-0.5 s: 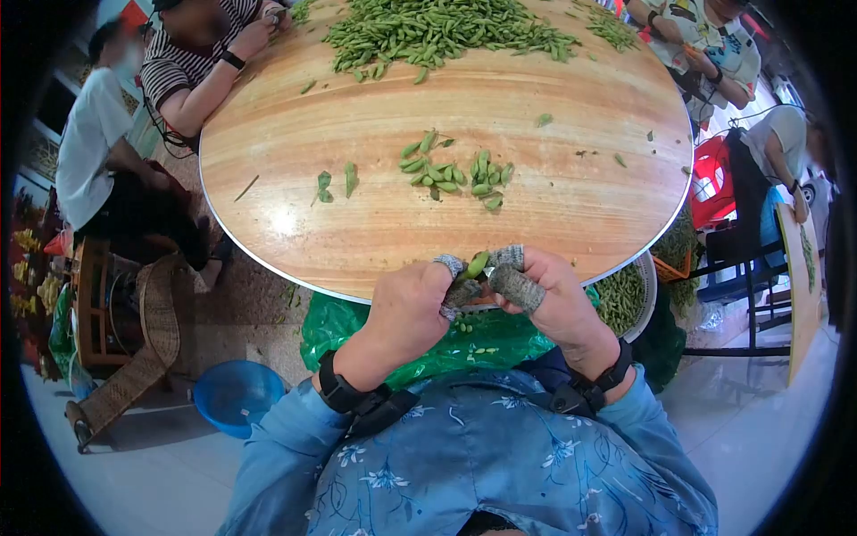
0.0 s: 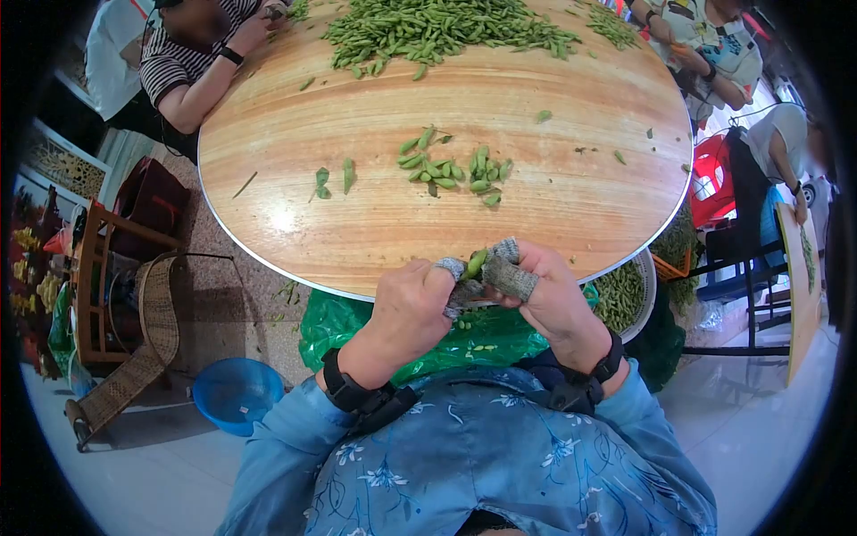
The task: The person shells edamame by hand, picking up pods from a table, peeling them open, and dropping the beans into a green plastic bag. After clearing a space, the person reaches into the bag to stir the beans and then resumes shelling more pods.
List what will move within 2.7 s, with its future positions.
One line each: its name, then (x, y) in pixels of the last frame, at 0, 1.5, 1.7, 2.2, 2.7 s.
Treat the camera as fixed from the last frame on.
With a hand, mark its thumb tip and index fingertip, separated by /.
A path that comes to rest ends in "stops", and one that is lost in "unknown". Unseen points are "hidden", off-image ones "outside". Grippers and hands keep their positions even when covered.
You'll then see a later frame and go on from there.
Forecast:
green edamame pod: (474, 264) (523, 296) hidden hidden hidden
green edamame pod: (408, 145) (408, 145) (408, 145) (432, 186) (462, 240)
left hand: (448, 290)/(455, 274) (463, 332)/(471, 304) (432, 264)/(431, 246) (403, 156)/(394, 147) (447, 242)/(446, 248)
right hand: (492, 269)/(482, 269) (546, 298)/(537, 284) (650, 298)/(647, 281) (571, 286)/(567, 269) (485, 260)/(470, 246)

